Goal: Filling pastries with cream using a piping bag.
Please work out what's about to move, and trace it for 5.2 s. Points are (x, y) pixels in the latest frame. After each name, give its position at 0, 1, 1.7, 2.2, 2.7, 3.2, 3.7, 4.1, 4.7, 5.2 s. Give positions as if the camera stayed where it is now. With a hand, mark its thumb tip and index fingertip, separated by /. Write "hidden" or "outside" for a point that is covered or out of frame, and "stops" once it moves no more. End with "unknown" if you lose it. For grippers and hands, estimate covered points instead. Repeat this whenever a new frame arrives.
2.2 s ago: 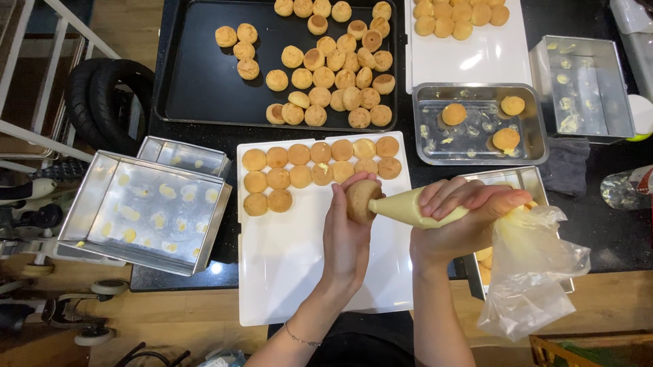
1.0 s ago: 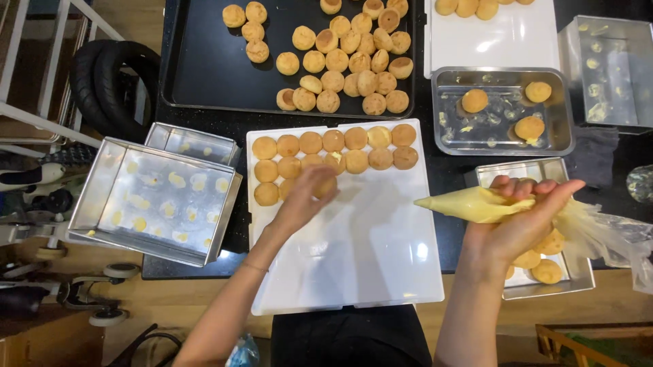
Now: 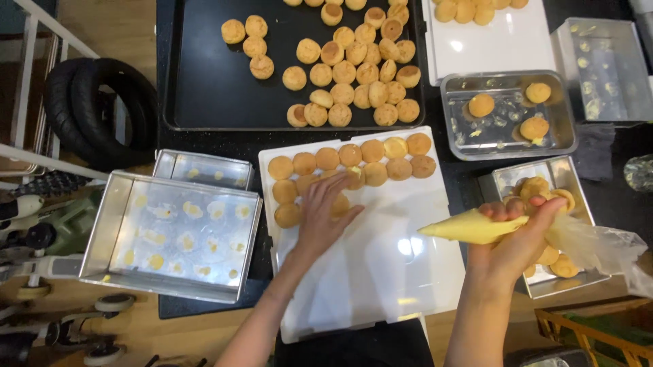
piping bag with yellow cream: (531, 232) (459, 165) (507, 191) (549, 164) (565, 248) outside outside outside outside outside
round golden puff pastry: (338, 206) hidden hidden hidden (333, 193) stops
round golden puff pastry: outside outside outside (387, 38) (398, 186) (481, 230) (561, 242) (567, 237) (553, 230) (548, 226)
left hand: (365, 221)/(360, 186) (508, 109)/(513, 108) outside (371, 48)/(373, 39) (387, 186)/(407, 173) (463, 226)/(485, 214) (544, 238)/(563, 222) (551, 234)/(571, 215) (544, 202)/(574, 209) (540, 200)/(571, 204)
right hand: (569, 205)/(534, 206) (487, 129)/(484, 103) (534, 172)/(517, 175) (587, 136)/(547, 159) (645, 254)/(551, 232) outside/(623, 295) outside outside outside outside

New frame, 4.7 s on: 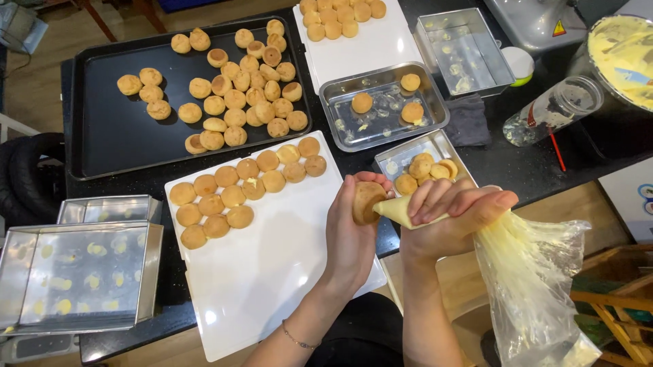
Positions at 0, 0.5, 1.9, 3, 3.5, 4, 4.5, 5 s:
piping bag with yellow cream: (495, 240) (494, 233) (458, 187) (453, 198) (492, 196) (377, 186) (354, 189) (359, 187)
round golden puff pastry: (240, 216) (240, 216) (240, 216) (240, 216) (240, 216) (224, 222) (225, 225) (217, 222)
round golden puff pastry: (367, 202) (367, 200) (253, 206) (262, 215) (251, 214) stops
left hand: (345, 179)/(374, 180) (342, 178)/(371, 176) (266, 208)/(246, 192) (268, 228)/(261, 210) (222, 226)/(202, 219) (237, 227)/(210, 218) (237, 229)/(210, 214) (231, 229)/(209, 212)
right hand: (512, 202)/(462, 208) (505, 197)/(455, 205) (459, 163)/(446, 176) (452, 174)/(444, 183) (525, 173)/(510, 179) (345, 183)/(340, 198) (326, 182)/(324, 195) (333, 178)/(330, 190)

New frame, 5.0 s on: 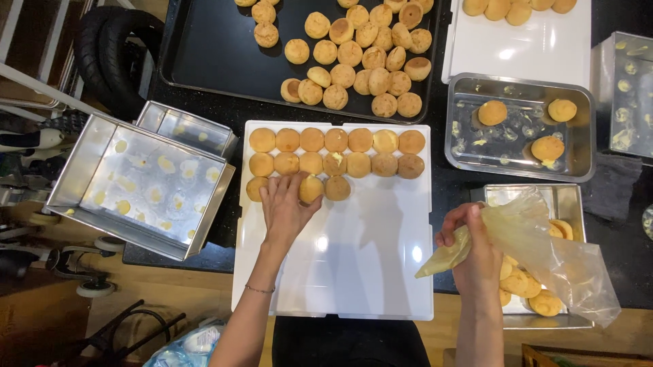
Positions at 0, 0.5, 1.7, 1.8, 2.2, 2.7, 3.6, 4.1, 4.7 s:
piping bag with yellow cream: (505, 234) (507, 242) (401, 207) (405, 209) (393, 220) (376, 229) (340, 302) (358, 302) outside
round golden puff pastry: (310, 189) (311, 190) hidden hidden (326, 181) stops
round golden puff pastry: (256, 190) (256, 190) (256, 190) (256, 190) (246, 194) (252, 194) (292, 251) (311, 265) outside
left hand: (320, 199)/(305, 175) (319, 200)/(308, 170) (362, 202)/(352, 169) (358, 206)/(345, 173) (266, 218)/(247, 189) (265, 203)/(240, 168) (295, 269)/(250, 217) (309, 294)/(290, 226) outside
right hand: (475, 209)/(461, 217) (478, 213)/(463, 220) (387, 194)/(374, 203) (390, 195)/(376, 203) (372, 205)/(361, 212) (354, 215)/(345, 223) (296, 274)/(318, 269) (324, 283)/(345, 274) outside

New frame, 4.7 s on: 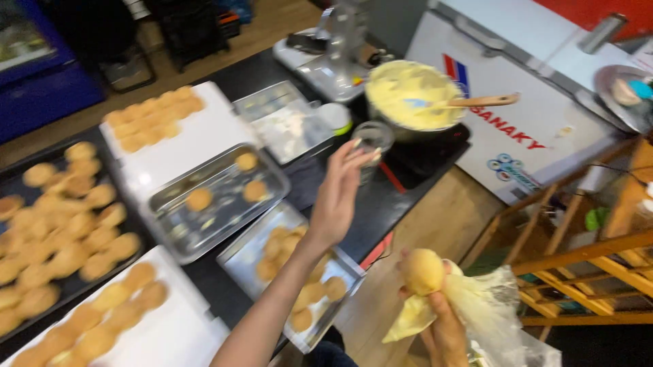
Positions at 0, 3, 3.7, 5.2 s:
piping bag with yellow cream: (469, 306) hidden (580, 201) hidden
round golden puff pastry: (422, 271) hidden (551, 174) hidden
left hand: (351, 170)/(352, 143) outside (446, 118)/(428, 104) outside

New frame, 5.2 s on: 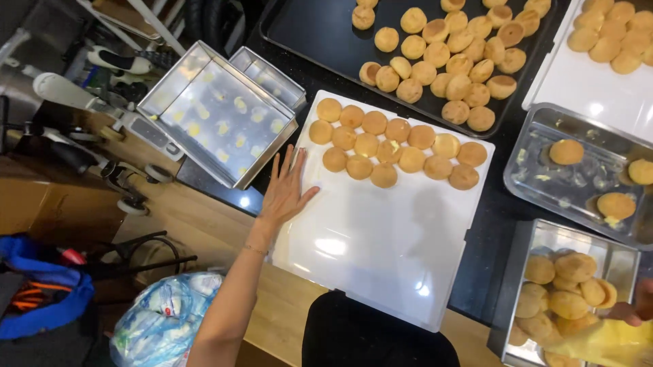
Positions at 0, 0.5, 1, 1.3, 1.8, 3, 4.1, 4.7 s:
piping bag with yellow cream: hidden hidden hidden outside outside outside (593, 257) (587, 248)
round golden puff pastry: hidden hidden hidden outside outside outside (293, 132) (291, 127)
left hand: (319, 187)/(301, 150) (314, 182)/(311, 147) (293, 189)/(315, 169) (545, 291)/(582, 259) outside (573, 241)/(577, 235) (310, 144)/(286, 124) (296, 144)/(278, 112)

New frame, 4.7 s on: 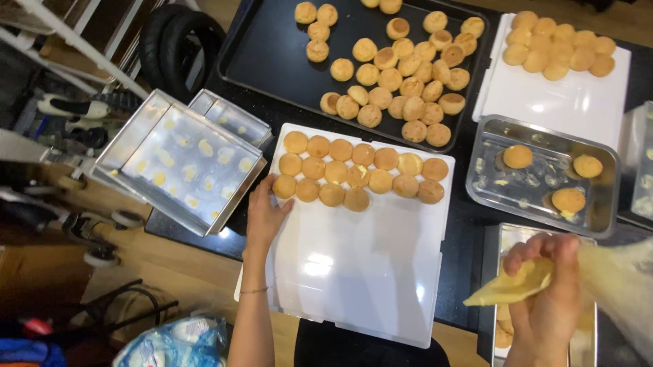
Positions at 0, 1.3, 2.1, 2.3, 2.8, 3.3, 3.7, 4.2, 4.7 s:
piping bag with yellow cream: (571, 277) outside outside outside outside outside (649, 316) (633, 343) (645, 332)
left hand: (290, 202)/(270, 175) outside outside outside outside (622, 271)/(630, 275) outside/(641, 310) (641, 362)/(627, 335) outside/(641, 326)
right hand: (573, 252)/(546, 260) outside outside outside outside outside outside outside outside

